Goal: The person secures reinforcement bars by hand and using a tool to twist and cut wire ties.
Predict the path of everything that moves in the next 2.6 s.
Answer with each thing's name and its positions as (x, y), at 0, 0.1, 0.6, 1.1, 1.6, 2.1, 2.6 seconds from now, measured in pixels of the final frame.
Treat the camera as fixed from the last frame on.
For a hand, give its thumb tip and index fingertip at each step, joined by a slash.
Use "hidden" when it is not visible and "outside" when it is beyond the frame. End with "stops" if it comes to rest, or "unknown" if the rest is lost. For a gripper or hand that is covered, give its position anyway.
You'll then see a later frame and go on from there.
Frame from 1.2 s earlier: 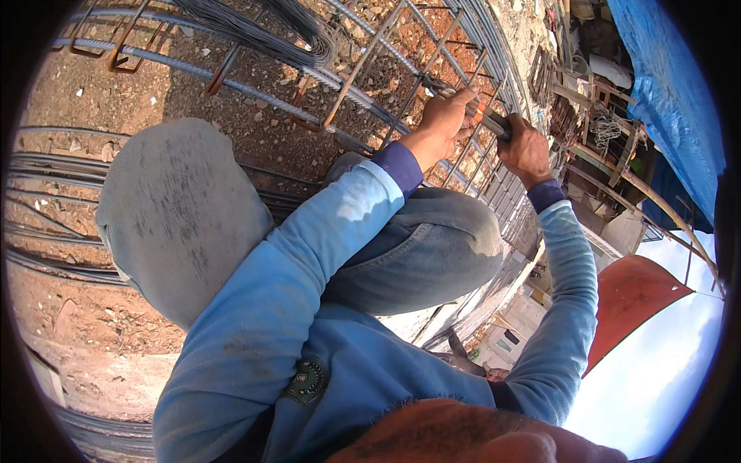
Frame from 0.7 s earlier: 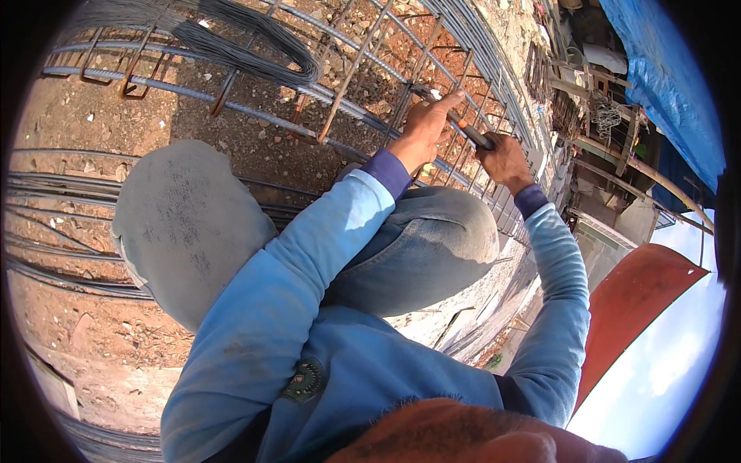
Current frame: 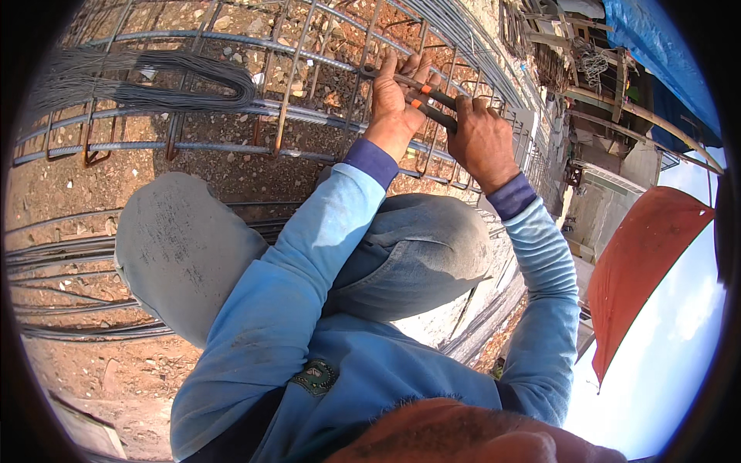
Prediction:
black and orange handled pincers: (420, 96) (417, 91) (400, 92) (429, 122) (423, 138) (429, 134) (429, 134)
left hand: (383, 47)/(405, 63) (370, 42)/(393, 64) (360, 47)/(379, 64) (379, 66)/(374, 75) (380, 46)/(388, 58) (325, 55)/(330, 54) (315, 81)/(298, 80)
right hand: (458, 120)/(464, 108) (455, 112)/(462, 102) (424, 117)/(429, 114) (436, 144)/(413, 153) (420, 96)/(413, 84) (374, 36)/(359, 25) (313, 59)/(298, 60)

